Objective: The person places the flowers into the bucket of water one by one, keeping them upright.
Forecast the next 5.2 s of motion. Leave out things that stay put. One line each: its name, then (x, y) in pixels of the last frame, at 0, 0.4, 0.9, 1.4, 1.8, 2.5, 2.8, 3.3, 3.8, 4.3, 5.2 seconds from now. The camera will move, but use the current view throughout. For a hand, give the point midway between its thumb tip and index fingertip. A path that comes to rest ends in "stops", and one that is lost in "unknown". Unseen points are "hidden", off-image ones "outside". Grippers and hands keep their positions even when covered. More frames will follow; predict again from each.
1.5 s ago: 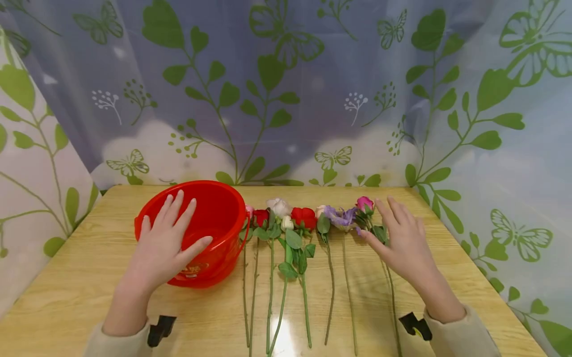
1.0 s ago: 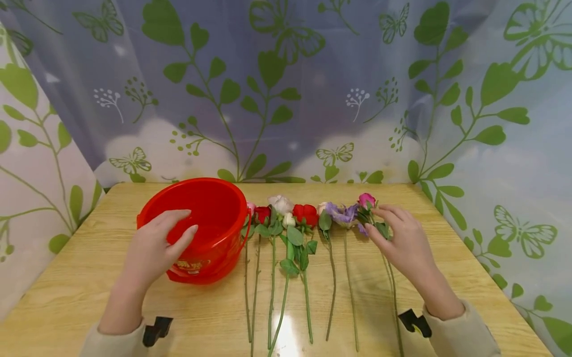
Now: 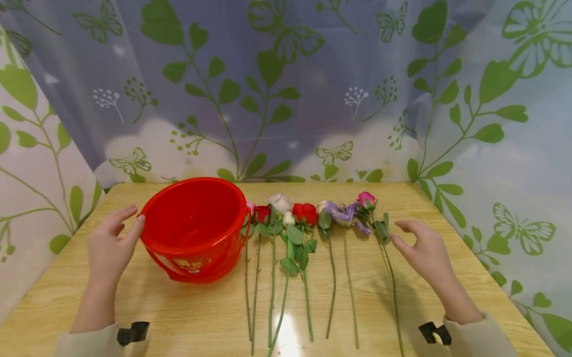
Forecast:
pink rose with long stem: (382, 242) (382, 242) (382, 242) (382, 242) (384, 241) (386, 241) (390, 235) (396, 225) (387, 220) (375, 215) (361, 201)
right hand: (387, 227) (385, 232) (382, 238) (380, 243) (380, 246) (379, 245) (383, 239) (389, 226) (381, 222) (371, 216) (355, 203)

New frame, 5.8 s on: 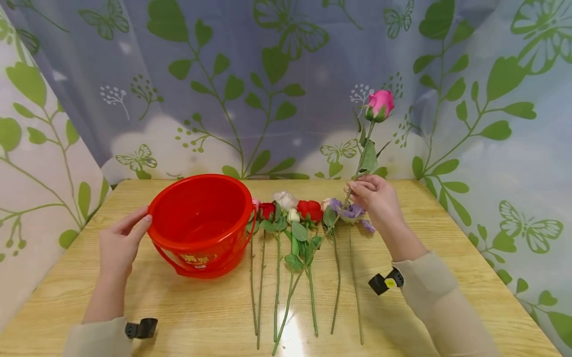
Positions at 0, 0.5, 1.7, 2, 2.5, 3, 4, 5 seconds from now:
pink rose with long stem: (355, 178) (360, 157) (308, 127) (279, 142) (253, 166) (250, 175) (258, 182) (248, 181)
right hand: (348, 181) (352, 159) (303, 132) (274, 147) (250, 171) (248, 180) (256, 182) (272, 195)

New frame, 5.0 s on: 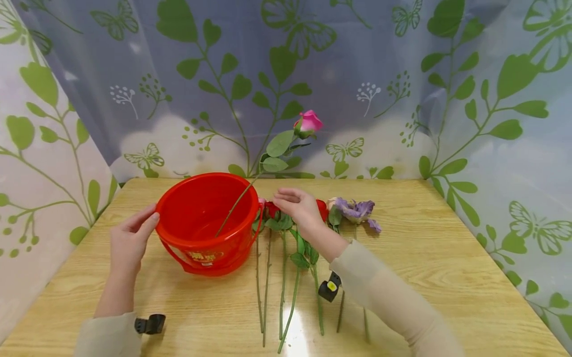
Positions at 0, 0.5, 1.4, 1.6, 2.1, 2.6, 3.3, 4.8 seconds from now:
purple iris with long stem: (356, 233) (356, 233) (356, 233) (356, 233) (356, 233) (356, 233) (356, 233) (361, 199)
right hand: (277, 194) (306, 209) (352, 231) (356, 234) (358, 240) (355, 241) (352, 243) (354, 206)

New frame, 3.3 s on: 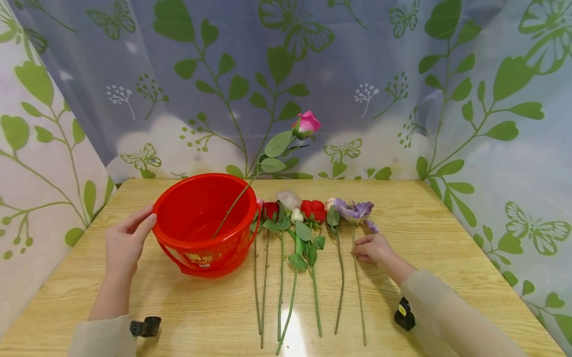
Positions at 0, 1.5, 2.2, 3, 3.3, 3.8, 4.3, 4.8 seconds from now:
purple iris with long stem: (354, 234) (360, 200) (353, 172) (347, 128) (336, 116) (284, 134) (257, 152) (245, 162)
right hand: (350, 244) (352, 206) (342, 182) (334, 137) (321, 127) (275, 145) (252, 163) (240, 174)

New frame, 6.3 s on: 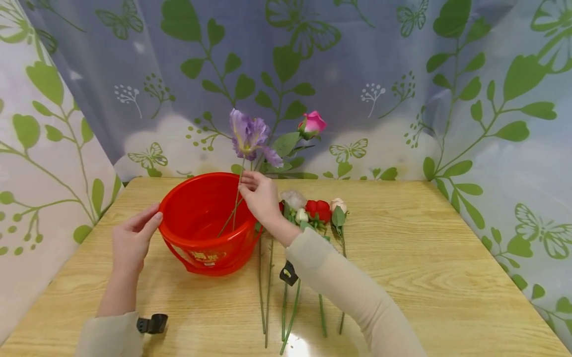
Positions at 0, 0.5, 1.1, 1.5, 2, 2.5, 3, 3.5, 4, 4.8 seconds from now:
purple iris with long stem: (241, 175) (219, 179) stops
right hand: (242, 179) (245, 184) (269, 199) (301, 215) (336, 234) (346, 241) (344, 248) stops

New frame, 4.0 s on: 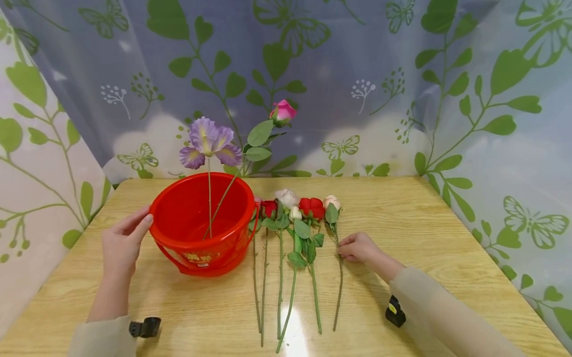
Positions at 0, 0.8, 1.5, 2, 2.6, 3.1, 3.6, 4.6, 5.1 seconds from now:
pale peach rose with long stem: (337, 238) (338, 238) (348, 222) (346, 216) (329, 203) (316, 184) (303, 168) (282, 136) (262, 147)
right hand: (335, 244) (335, 246) (344, 233) (342, 226) (325, 214) (311, 195) (298, 178) (276, 142) (259, 156)

